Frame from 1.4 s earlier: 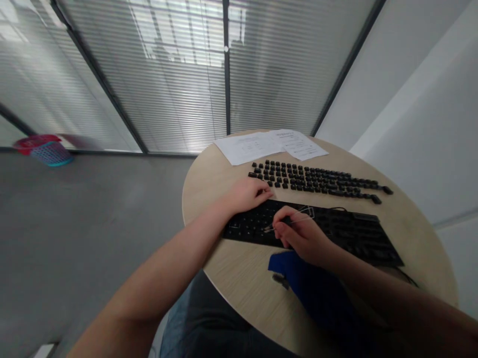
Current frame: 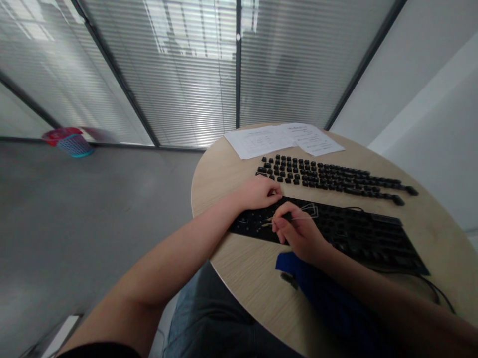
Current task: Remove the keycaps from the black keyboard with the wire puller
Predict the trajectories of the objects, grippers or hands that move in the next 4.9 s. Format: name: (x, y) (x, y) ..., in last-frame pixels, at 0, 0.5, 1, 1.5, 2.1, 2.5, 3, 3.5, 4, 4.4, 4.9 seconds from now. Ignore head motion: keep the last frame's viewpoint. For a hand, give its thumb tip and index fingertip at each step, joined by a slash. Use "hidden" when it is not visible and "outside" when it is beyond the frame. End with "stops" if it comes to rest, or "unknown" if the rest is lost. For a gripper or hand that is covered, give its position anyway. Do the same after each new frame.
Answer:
wire keycap puller: (288, 217) (303, 201) (303, 197) (330, 181) (324, 187) (324, 187) (323, 187) (326, 188) (314, 210) (313, 214) (307, 230)
small black keycap: hidden hidden (280, 195) (283, 175) (278, 184) stops
left hand: (279, 196)/(280, 199) (281, 189)/(278, 194) (281, 202)/(282, 201) (277, 178)/(282, 177) (273, 186)/(277, 185) (273, 186)/(276, 183) (273, 185)/(280, 183) (277, 169)/(277, 173) (288, 197)/(288, 197) (288, 205)/(290, 201) (288, 204)/(290, 200)
right hand: (271, 221)/(273, 228) (288, 200)/(289, 206) (291, 197)/(290, 200) (316, 179)/(314, 185) (313, 184)/(310, 188) (313, 184)/(311, 188) (312, 185)/(310, 189) (314, 183)/(314, 189) (297, 216)/(304, 224) (298, 216)/(303, 225) (293, 236)/(297, 241)

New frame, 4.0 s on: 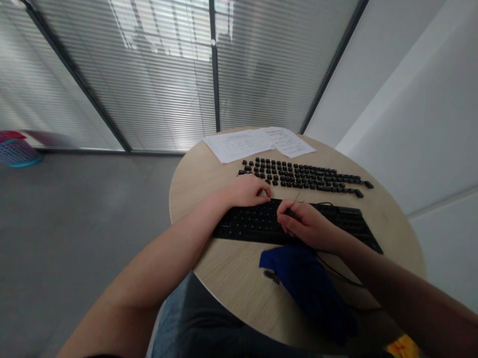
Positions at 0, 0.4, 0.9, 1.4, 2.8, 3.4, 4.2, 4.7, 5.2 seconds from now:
wire keycap puller: (290, 210) (290, 214) (286, 229) (298, 215) (292, 229) (293, 228) (293, 228) (290, 227) (298, 221)
left hand: (268, 199)/(268, 199) (268, 207)/(270, 202) (269, 206)/(270, 202) (270, 201)/(270, 203) (273, 201)/(273, 203) (273, 202)/(273, 204) (273, 201)/(272, 203) (266, 241)/(262, 232) (267, 236)/(259, 233)
right hand: (275, 217)/(282, 224) (277, 216)/(282, 225) (273, 236)/(277, 240) (284, 218)/(285, 226) (279, 232)/(282, 238) (280, 231)/(283, 237) (280, 232)/(283, 238) (277, 231)/(277, 237) (284, 221)/(286, 230)

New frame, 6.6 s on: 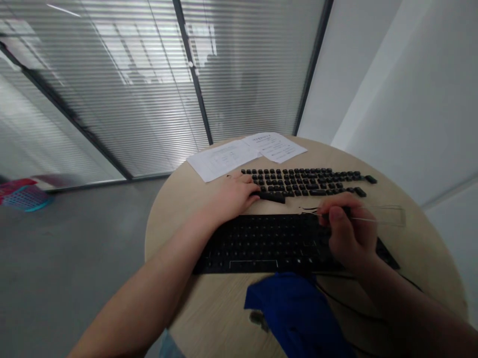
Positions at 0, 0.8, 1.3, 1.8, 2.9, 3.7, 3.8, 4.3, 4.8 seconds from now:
wire keycap puller: (345, 212) (347, 210) (347, 209) (350, 211) (349, 212) (328, 207) (324, 206) (327, 210) (300, 236)
left hand: (258, 198)/(259, 195) (265, 209)/(264, 205) (249, 187)/(252, 186) (297, 236)/(282, 210) (290, 228)/(275, 205) (260, 207)/(259, 210) (265, 226)/(271, 222) (259, 249)/(280, 231) (258, 249)/(275, 231)
right hand: (327, 209)/(320, 218) (327, 205)/(322, 216) (328, 203)/(321, 213) (330, 205)/(324, 216) (331, 207)/(324, 217) (324, 208)/(314, 204) (322, 208)/(311, 205) (326, 204)/(316, 213) (290, 244)/(291, 252)

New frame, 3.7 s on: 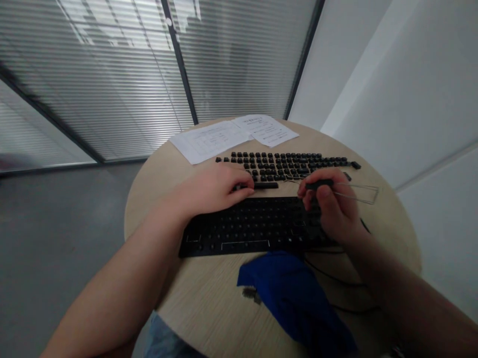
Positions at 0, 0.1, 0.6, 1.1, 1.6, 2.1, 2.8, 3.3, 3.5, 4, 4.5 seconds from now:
wire keycap puller: (323, 186) (318, 185) (321, 190) (292, 216) (283, 232) (283, 234) (298, 217) (304, 216) (301, 216) (320, 191) (295, 205)
small black keycap: hidden hidden hidden hidden hidden hidden hidden (271, 212) (269, 210) (270, 196) (276, 202)
left hand: (252, 189)/(250, 192) (256, 208)/(263, 204) (249, 231)/(270, 214) (249, 231)/(266, 214) (260, 241)/(279, 211) (262, 243)/(279, 211) (259, 242)/(278, 212) (269, 220)/(271, 213) (265, 216)/(267, 211) (267, 201)/(266, 197) (272, 206)/(273, 202)
right hand: (319, 187)/(308, 184) (317, 187)/(305, 185) (323, 183)/(309, 193) (284, 223)/(283, 232) (274, 240)/(279, 244) (271, 246)/(276, 247) (292, 217)/(288, 225) (293, 220)/(290, 221) (288, 218)/(289, 221) (316, 190)/(301, 191) (280, 207)/(276, 199)

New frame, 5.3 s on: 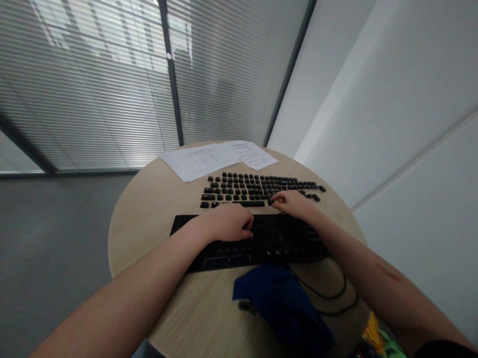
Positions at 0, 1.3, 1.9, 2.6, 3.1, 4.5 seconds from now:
wire keycap puller: hidden (292, 228) (291, 232) (286, 245) (292, 235) (302, 229)
left hand: (251, 235)/(246, 233) (251, 237)/(247, 233) (251, 239)/(247, 233) (250, 240)/(247, 233) (249, 244)/(247, 234) (249, 244)/(247, 234)
right hand: (273, 204)/(272, 202) (291, 223)/(286, 229) (284, 232)/(286, 237) (273, 254)/(279, 253) (276, 246)/(282, 247) (291, 239)/(290, 242)

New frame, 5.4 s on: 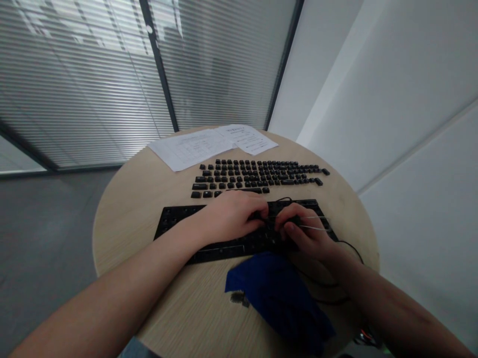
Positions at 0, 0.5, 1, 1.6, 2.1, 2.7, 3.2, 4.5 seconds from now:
wire keycap puller: (294, 222) (296, 219) (294, 217) (289, 230) (289, 237) (291, 237) (291, 238) (296, 233)
small black keycap: (265, 221) (266, 217) (259, 220) (258, 220) (262, 204) (278, 188) (275, 187) (274, 191)
left hand: (258, 223)/(262, 222) (257, 221)/(262, 218) (250, 224)/(257, 222) (251, 226)/(259, 225) (257, 206)/(262, 206) (273, 191)/(275, 189) (270, 191)/(271, 189) (266, 245)/(261, 237)
right hand: (283, 225)/(280, 228) (285, 221)/(283, 224) (286, 223)/(287, 227) (275, 243)/(281, 243) (276, 252)/(278, 251) (283, 260)/(280, 253) (283, 260)/(280, 254) (280, 235)/(285, 248)

